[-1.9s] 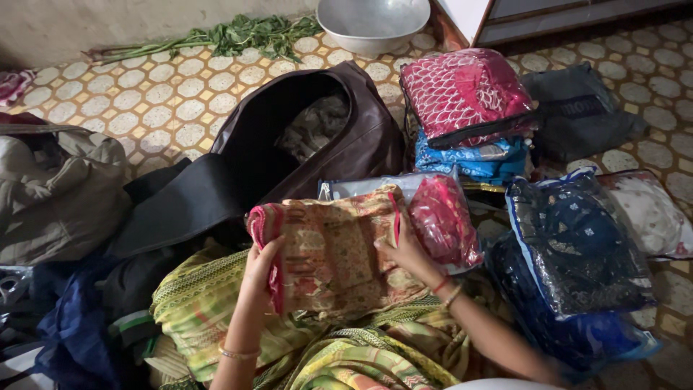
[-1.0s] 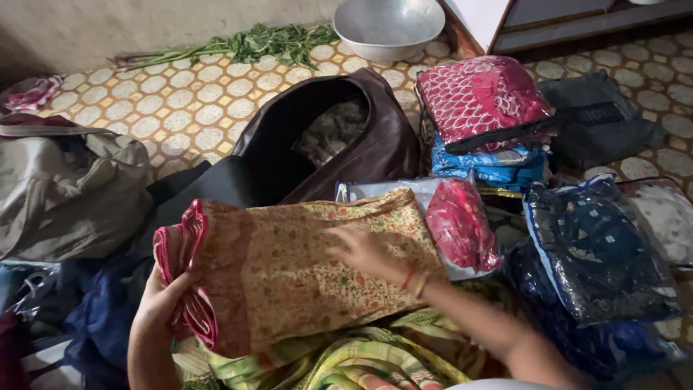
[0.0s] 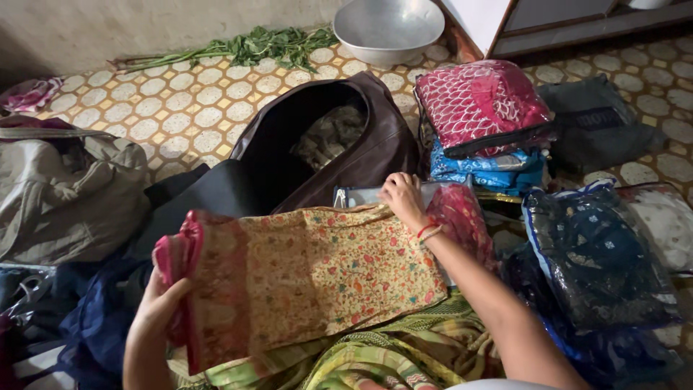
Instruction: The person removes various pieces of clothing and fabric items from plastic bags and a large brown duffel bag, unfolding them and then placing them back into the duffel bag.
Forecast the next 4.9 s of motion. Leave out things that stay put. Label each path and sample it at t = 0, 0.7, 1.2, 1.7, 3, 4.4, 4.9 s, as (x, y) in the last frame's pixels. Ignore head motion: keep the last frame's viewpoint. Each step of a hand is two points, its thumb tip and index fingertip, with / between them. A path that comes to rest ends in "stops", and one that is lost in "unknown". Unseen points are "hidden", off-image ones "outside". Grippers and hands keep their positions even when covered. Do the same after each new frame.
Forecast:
cream floral saree with pink border: (309, 276) (366, 263) (367, 262) (370, 264) (366, 223) (375, 211) (423, 180)
clear blue-edged zip bag holding red cloth: (442, 217) (442, 217) (436, 222) (432, 227) hidden (435, 260) (435, 260)
left hand: (192, 280)/(182, 250) (373, 232)/(371, 215) (370, 256)/(368, 237) (311, 245)/(302, 245) (315, 214)/(324, 181) (353, 216)/(340, 204) (445, 207)/(449, 176)
right hand: (379, 193)/(385, 191) (406, 231)/(417, 206) (457, 219)/(479, 204) (460, 216)/(489, 201) (406, 207)/(408, 180) (405, 185)/(407, 175) (449, 197)/(450, 184)

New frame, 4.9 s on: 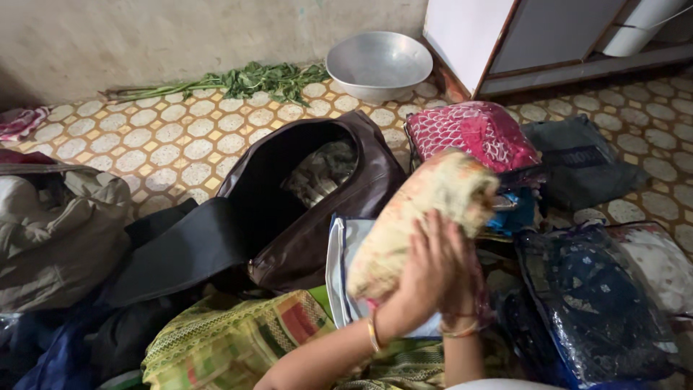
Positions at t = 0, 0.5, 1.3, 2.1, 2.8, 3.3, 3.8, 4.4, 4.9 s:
cream floral saree with pink border: (417, 222) (505, 245) (497, 258) (424, 273) (429, 283) (415, 279) (381, 267) (360, 274) (372, 299)
clear blue-edged zip bag holding red cloth: (363, 271) (390, 276) (300, 219) (288, 250) (291, 238) (300, 240) (321, 244) (324, 239) (341, 258)
left hand: (441, 252)/(443, 221) (389, 202)/(382, 203) (238, 232)/(239, 225) (296, 302)/(296, 300) (320, 257)/(318, 248) (343, 226)/(345, 217) (406, 274)/(416, 251) (307, 263)/(323, 255) (356, 330)/(381, 322)
right hand: (443, 239)/(443, 225) (541, 247)/(530, 225) (508, 254)/(496, 232) (441, 244)/(430, 237) (448, 259)/(441, 243) (415, 275)/(416, 254) (391, 284)/(398, 263) (368, 277)/(377, 262) (350, 293)/(368, 253)

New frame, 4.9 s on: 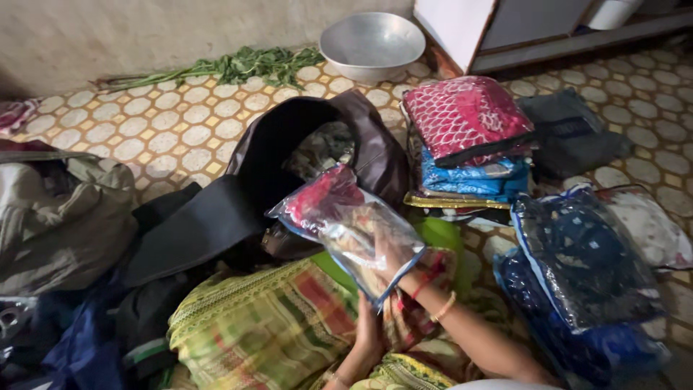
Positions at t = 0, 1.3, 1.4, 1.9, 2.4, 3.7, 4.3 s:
cream floral saree with pink border: (379, 260) (357, 87) (357, 84) (362, 57) (308, 26) (368, 210) (363, 210)
clear blue-edged zip bag holding red cloth: (346, 227) (341, 165) (347, 170) (368, 125) (302, 93) (365, 212) (363, 210)
left hand: (363, 292)/(386, 286) (246, 111)/(250, 127) (240, 95)/(246, 120) (225, 60)/(224, 103) (208, 45)/(203, 48) (359, 286)/(354, 285) (354, 278)/(359, 285)
right hand: (358, 256)/(373, 218) (474, 65)/(455, 66) (485, 47)/(465, 52) (497, 37)/(476, 21) unknown

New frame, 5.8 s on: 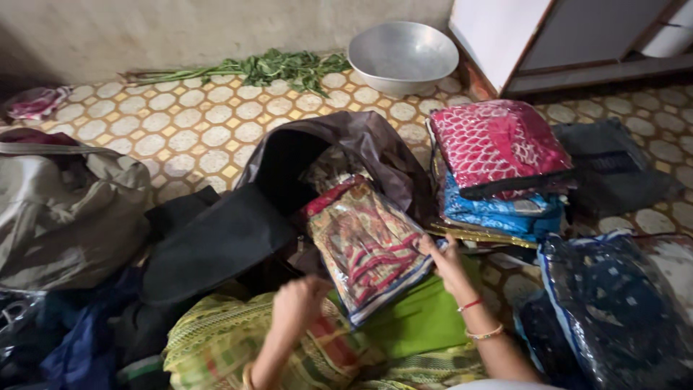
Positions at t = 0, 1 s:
cream floral saree with pink border: (366, 247) (312, 197)
clear blue-edged zip bag holding red cloth: (364, 247) (310, 197)
left hand: (325, 288)/(316, 292) (245, 194)/(230, 178)
right hand: (428, 240)/(444, 233) (326, 212)/(326, 205)

